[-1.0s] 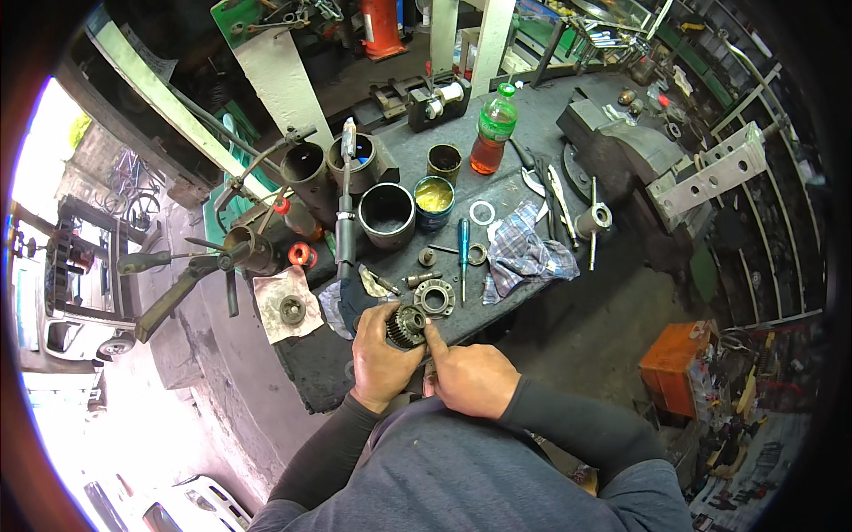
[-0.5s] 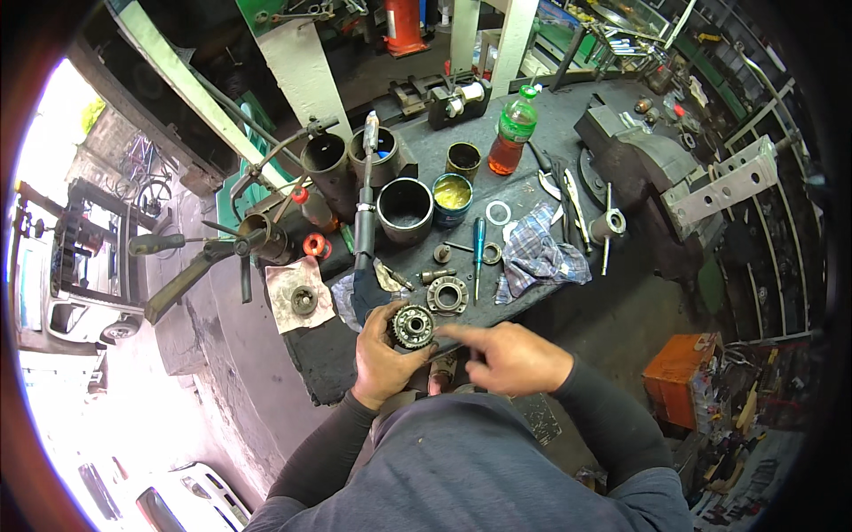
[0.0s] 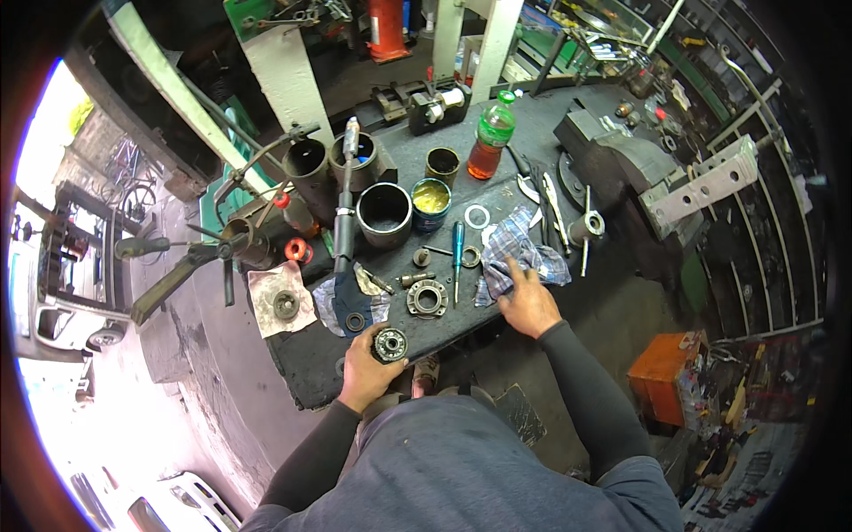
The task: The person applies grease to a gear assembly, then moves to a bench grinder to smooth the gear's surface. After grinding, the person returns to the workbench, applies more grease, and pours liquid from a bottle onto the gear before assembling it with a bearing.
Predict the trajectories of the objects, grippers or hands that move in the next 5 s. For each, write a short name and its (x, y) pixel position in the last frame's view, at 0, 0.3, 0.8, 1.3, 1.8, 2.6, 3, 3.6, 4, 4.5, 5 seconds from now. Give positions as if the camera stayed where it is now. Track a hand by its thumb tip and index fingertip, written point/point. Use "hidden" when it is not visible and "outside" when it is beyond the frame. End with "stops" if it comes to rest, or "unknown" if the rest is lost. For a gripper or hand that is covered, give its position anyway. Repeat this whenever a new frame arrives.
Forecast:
blue plaid rag: (519, 253) (510, 246) (523, 223) (407, 347) (397, 341) (298, 332) (291, 340) stops
thin dull grey washer: hidden (340, 369) (340, 369) (340, 369) (340, 369) (340, 369) (340, 369) (324, 368) (361, 354) (366, 365) (391, 335)
left hand: (403, 360)/(382, 327) (408, 350)/(387, 322) (405, 359)/(383, 320) (444, 356)/(427, 318) (389, 347)/(416, 322) (302, 353)/(270, 331) (357, 380)/(342, 359) (341, 369)/(335, 365) (357, 352)/(359, 343) (386, 362)/(383, 353) (392, 345)/(385, 339)
right hand: (502, 301)/(507, 259) (512, 265)/(517, 248) (565, 210)/(563, 209) (444, 329)/(403, 332) (395, 347)/(390, 320) (451, 277)/(440, 273) (538, 234)/(487, 234) (524, 246)/(527, 237) (518, 259)/(515, 228) (448, 335)/(442, 311) (412, 333)/(412, 334)

